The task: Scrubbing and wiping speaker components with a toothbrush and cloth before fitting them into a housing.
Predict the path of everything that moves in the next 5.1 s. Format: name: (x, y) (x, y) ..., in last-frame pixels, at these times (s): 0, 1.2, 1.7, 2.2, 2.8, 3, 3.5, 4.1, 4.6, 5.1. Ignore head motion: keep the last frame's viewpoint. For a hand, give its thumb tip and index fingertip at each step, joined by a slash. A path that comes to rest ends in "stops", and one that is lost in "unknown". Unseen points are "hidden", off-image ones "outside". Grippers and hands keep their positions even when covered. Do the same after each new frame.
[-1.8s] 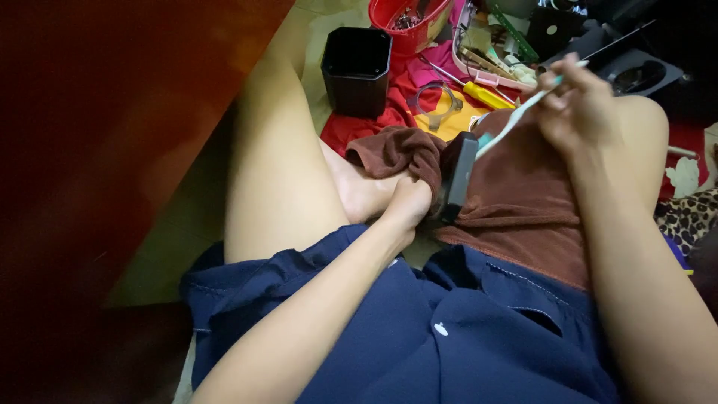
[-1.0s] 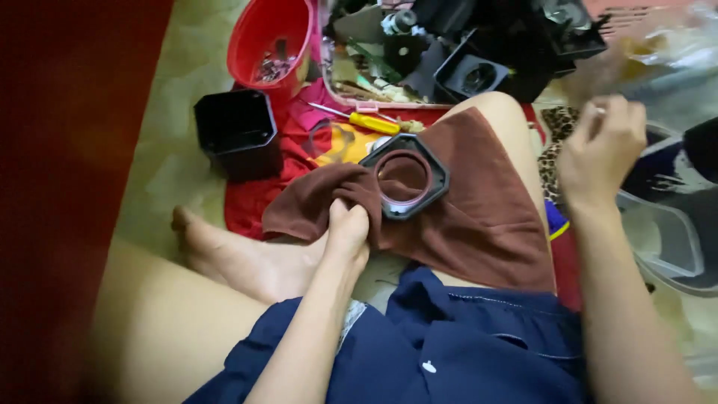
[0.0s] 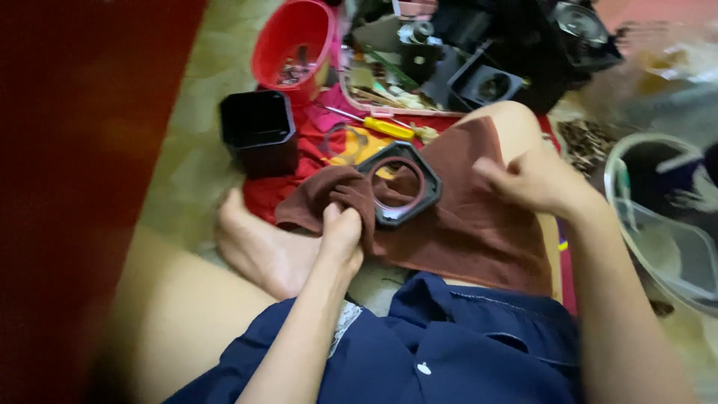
brown cloth: (454, 213) (356, 223) (367, 232) (378, 205) (424, 164) (434, 121) (438, 212) (431, 229) (469, 232) (442, 175)
black speaker faceplate with red ring: (397, 184) hidden hidden hidden (412, 192) (434, 183) (473, 183) (455, 189) (464, 175) (474, 143)
left hand: (358, 205)/(362, 192) (354, 204)/(357, 203) (357, 198)/(359, 209) (369, 197)/(372, 191) (371, 186)/(365, 174) (378, 173)/(376, 158) (358, 165)/(349, 171) (302, 164)/(293, 175) (398, 189)/(412, 196) (368, 140)/(393, 151)
right hand: (485, 171)/(522, 189) (334, 178)/(345, 175) (338, 170)/(354, 177) (368, 147)/(381, 174) (466, 105)/(447, 114) (511, 117)/(458, 99) (422, 105)/(398, 115) (474, 37)/(433, 70) (508, 117)/(463, 125) (509, 77)/(466, 101)

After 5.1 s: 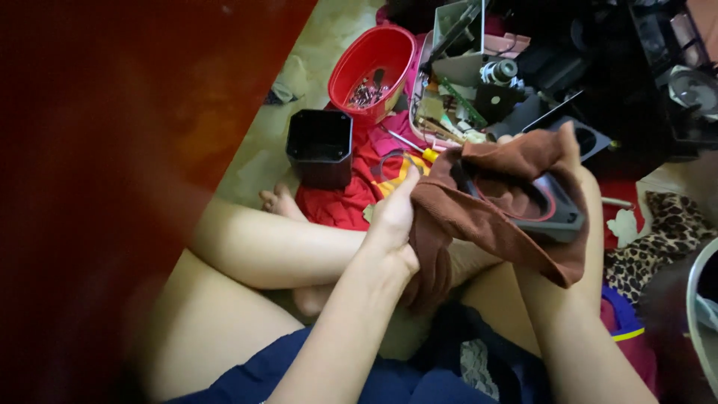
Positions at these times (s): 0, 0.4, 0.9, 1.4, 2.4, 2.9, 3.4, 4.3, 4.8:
brown cloth: (482, 219) (535, 210) (492, 246) (517, 207) (514, 231) (401, 239) (405, 248) (427, 239) (419, 258)
black speaker faceplate with red ring: (522, 196) (628, 190) (595, 210) (544, 242) (427, 220) (359, 225) (365, 207) (448, 174) (404, 194)
left hand: (411, 167)/(436, 181) (470, 139)/(503, 152) (380, 228)/(393, 211) (470, 195)/(469, 220) (382, 200)/(398, 207) (326, 188)/(343, 198) (369, 210)/(385, 210) (370, 220)/(387, 223) (362, 213)/(388, 205)
right hand: (575, 133)/(521, 150) (651, 122)/(562, 133) (686, 160)/(637, 198) (621, 171)/(575, 153) (643, 154)/(570, 150) (365, 208)/(374, 198) (379, 177)/(395, 179) (484, 153)/(474, 173) (430, 180)/(412, 196)

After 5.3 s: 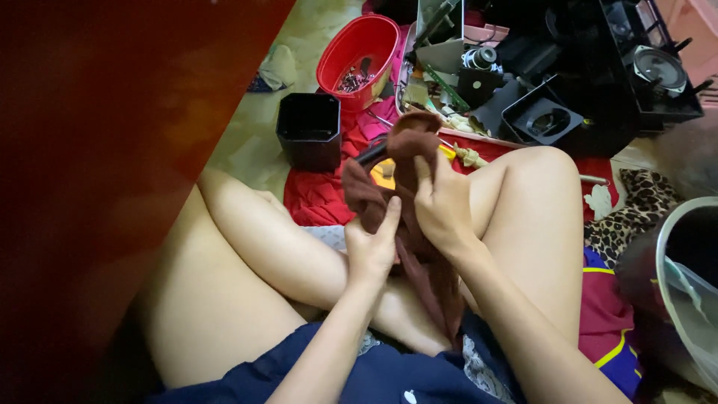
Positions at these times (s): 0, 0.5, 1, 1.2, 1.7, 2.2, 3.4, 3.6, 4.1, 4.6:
brown cloth: (413, 224) (449, 239) (428, 249) (429, 248) (420, 243) (405, 196) (433, 169) (424, 276) (489, 200) (497, 219)
black speaker faceplate with red ring: (387, 168) (432, 192) (427, 201) (427, 200) (419, 191) (382, 157) (398, 223) (398, 230) (428, 257) (421, 266)
left hand: (398, 202)/(392, 221) (417, 192)/(399, 208) (415, 192)/(409, 219) (416, 195)/(405, 219) (397, 185)/(396, 206) (351, 175)/(394, 203) (404, 210)/(398, 213) (399, 210)/(395, 215) (407, 235)/(397, 234) (399, 176)/(390, 173)
right hand: (415, 162)/(420, 161) (484, 143)/(453, 141) (440, 183)/(428, 176) (440, 178)/(430, 173) (435, 165)/(437, 160) (377, 214)/(396, 178) (423, 200)/(419, 192) (392, 198)/(407, 188) (542, 134)/(525, 155) (519, 160)/(521, 150)

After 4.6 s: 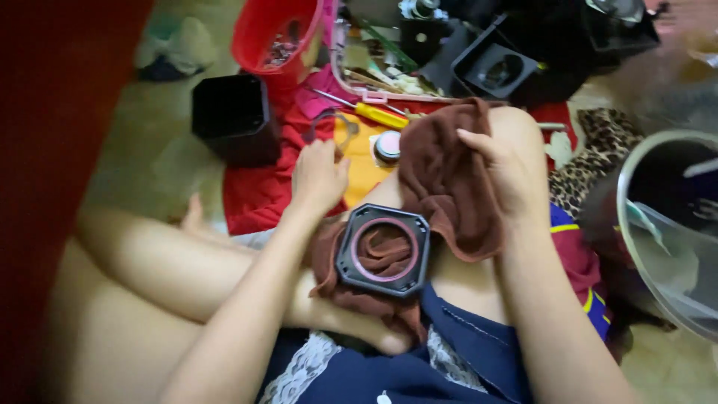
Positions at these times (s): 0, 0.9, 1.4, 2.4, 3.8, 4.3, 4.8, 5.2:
brown cloth: (449, 196) (447, 214) (431, 218) (429, 237) (501, 219) (495, 234) stops
small speaker driver with orange cone: (388, 147) (419, 165) (392, 168) (398, 184) (382, 190) (334, 205) (332, 217) (315, 206)
left hand: (350, 162)/(341, 160) (425, 129)/(426, 145) (415, 168)/(413, 175) (386, 185)/(405, 179) (357, 188)/(383, 198) (309, 204)/(335, 200) (308, 202)/(332, 197) (282, 190)/(324, 185)
right hand: (462, 133)/(464, 121) (451, 101)/(425, 117) (375, 111)/(379, 152) (439, 108)/(413, 145) (571, 264)/(579, 259) (470, 156)/(483, 147) (314, 181)/(313, 160) (315, 181)/(316, 168)

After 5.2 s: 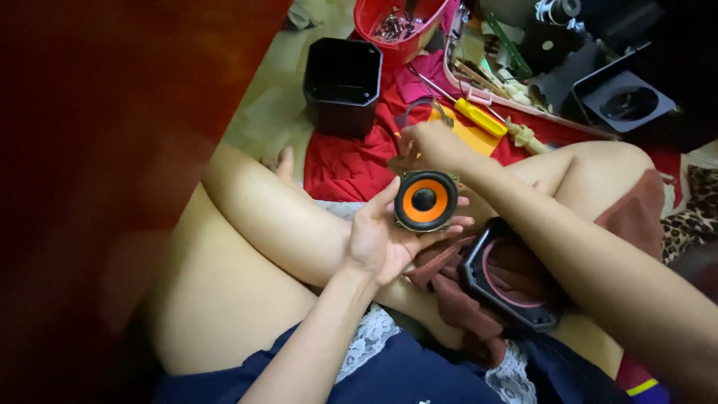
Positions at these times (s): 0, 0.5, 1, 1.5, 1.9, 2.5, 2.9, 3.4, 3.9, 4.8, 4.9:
small speaker driver with orange cone: (425, 201) (393, 202) (409, 197) (410, 194) (406, 192) (409, 190) (410, 192) (413, 194) (412, 191) (407, 188) (407, 188)
small olive cleaning pad: (401, 164) (420, 164) (420, 167) (408, 189) (405, 195) (413, 179) (409, 184) (413, 179) (426, 165) (427, 162) (421, 169)
left hand: (397, 176)/(436, 182) (355, 178)/(409, 165) (385, 162)/(420, 176) (371, 157)/(409, 159) (371, 155)/(407, 159) (375, 155)/(411, 163) (370, 154)/(415, 162) (377, 153)/(422, 167) (377, 152)/(425, 168) (372, 151)/(418, 156) (370, 150)/(414, 153)
right hand: (405, 172)/(408, 159) (428, 161)/(429, 155) (423, 158)/(434, 149) (403, 190)/(410, 176) (400, 198)/(407, 181) (409, 178)/(416, 170) (407, 180)/(415, 170) (411, 175)/(419, 167) (419, 161)/(429, 155) (427, 155)/(436, 147) (423, 156)/(433, 147)

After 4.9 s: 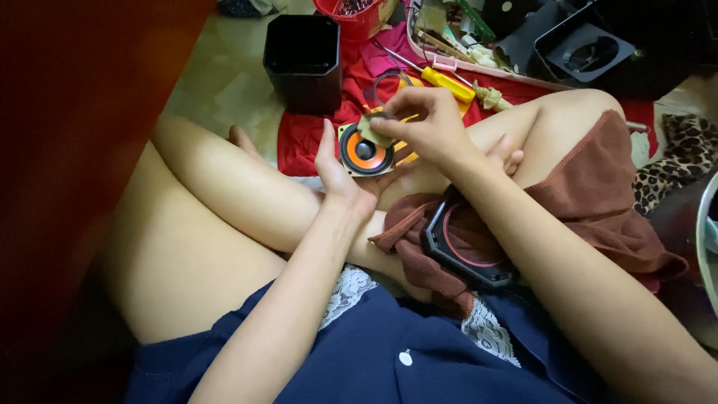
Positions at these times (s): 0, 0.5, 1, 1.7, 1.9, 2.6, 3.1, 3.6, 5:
small speaker driver with orange cone: (366, 150) (355, 149) (351, 150) (361, 147) (360, 146) (367, 155) (368, 155) (376, 153) (378, 147)
small olive cleaning pad: (376, 129) (380, 128) (367, 176) (360, 163) (360, 164) (363, 149) (365, 144) (378, 119) (390, 114)
left hand: (324, 113)/(371, 116) (308, 120)/(352, 122) (305, 133)/(343, 131) (322, 123)/(360, 133) (319, 124)/(358, 131) (329, 118)/(368, 128) (329, 118)/(370, 128) (355, 113)/(381, 128) (390, 121)/(374, 119)
right hand: (378, 117)/(387, 107) (378, 128)/(386, 115) (363, 175)/(364, 156) (357, 162)/(359, 146) (358, 163)/(359, 146) (359, 148)/(367, 138) (366, 143)/(369, 134) (369, 124)/(377, 118) (380, 125)/(379, 118)

